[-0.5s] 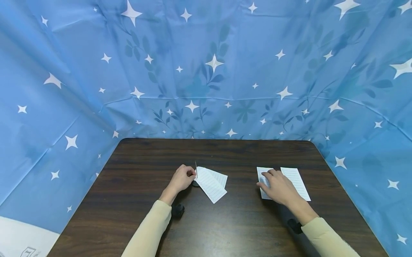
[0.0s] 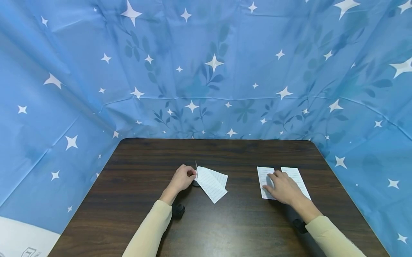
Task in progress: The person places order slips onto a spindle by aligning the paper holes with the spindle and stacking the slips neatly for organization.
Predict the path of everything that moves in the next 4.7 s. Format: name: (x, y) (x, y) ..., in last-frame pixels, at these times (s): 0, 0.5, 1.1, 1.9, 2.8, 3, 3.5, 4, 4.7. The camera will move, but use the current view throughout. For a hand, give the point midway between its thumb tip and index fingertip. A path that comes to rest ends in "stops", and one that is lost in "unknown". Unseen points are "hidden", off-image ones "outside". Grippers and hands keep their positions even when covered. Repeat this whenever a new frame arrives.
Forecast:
white lined order slip: (268, 182) (267, 182) (265, 182) (256, 184) (252, 183) (250, 182) (243, 178) (236, 173) (230, 171)
right hand: (271, 182) (272, 185) (271, 185) (265, 184) (259, 182) (257, 181) (250, 178) (243, 174) (237, 171)

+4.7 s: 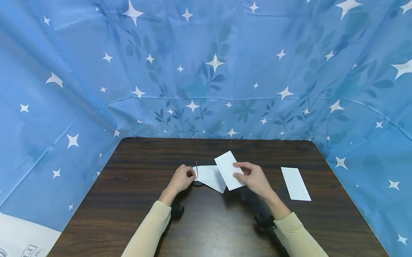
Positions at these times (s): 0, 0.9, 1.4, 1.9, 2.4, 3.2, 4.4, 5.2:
white lined order slip: (230, 170) (221, 167) (216, 164) (214, 163) (211, 165) (210, 165) (210, 170) (210, 177)
left hand: (198, 178) (198, 178) (198, 178) (196, 172) (193, 161) (197, 158) (197, 163) (197, 169)
right hand: (237, 171) (228, 168) (223, 165) (220, 164) (218, 164) (217, 165) (217, 171) (218, 177)

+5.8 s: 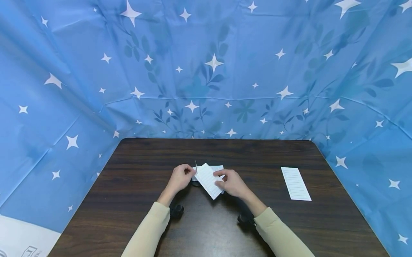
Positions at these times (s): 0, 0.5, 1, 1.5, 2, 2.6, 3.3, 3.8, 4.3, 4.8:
right hand: (217, 180) (217, 183) (217, 184) (219, 184) (223, 183) (229, 182) (239, 179) (248, 179) (257, 179) (266, 178)

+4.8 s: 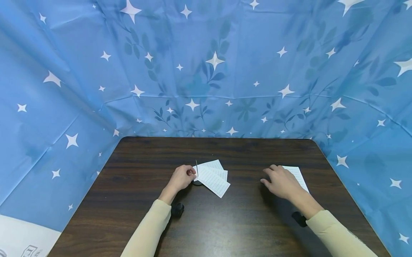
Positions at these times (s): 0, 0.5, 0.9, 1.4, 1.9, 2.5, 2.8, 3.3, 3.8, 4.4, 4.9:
white lined order slip: (298, 178) (298, 178) (298, 178) (298, 178) (294, 182) (292, 182) (290, 183) (287, 184) (283, 185) (273, 183) (266, 182)
right hand: (266, 177) (278, 176) (288, 177) (297, 180) (301, 183) (300, 184) (299, 184) (296, 185) (290, 182) (281, 180) (273, 181)

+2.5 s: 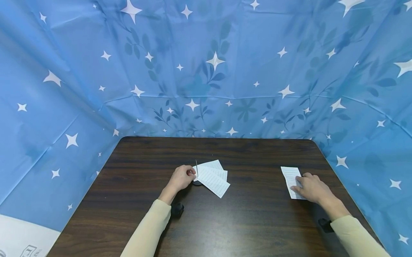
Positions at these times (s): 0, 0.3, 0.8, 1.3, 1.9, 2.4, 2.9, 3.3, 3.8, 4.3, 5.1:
white lined order slip: (293, 182) (291, 183) (288, 184) (283, 185) (274, 184) (267, 182) (257, 182) (252, 180) (246, 179) (242, 177) (232, 171)
right hand: (300, 185) (299, 185) (296, 185) (290, 182) (280, 180) (273, 181) (268, 182) (262, 180) (255, 178) (250, 177) (241, 173)

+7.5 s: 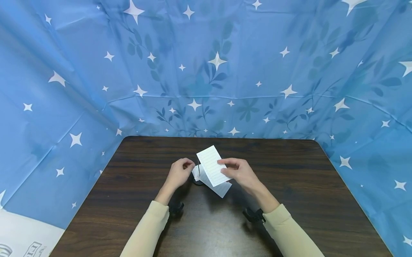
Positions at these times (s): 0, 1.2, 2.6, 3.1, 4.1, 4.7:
white lined order slip: (214, 166) (211, 167) (210, 176) (210, 180) (210, 185) (210, 185)
left hand: (197, 165) (199, 157) (200, 166) (200, 169) (201, 174) (200, 175)
right hand: (222, 168) (219, 169) (219, 177) (218, 181) (219, 187) (220, 186)

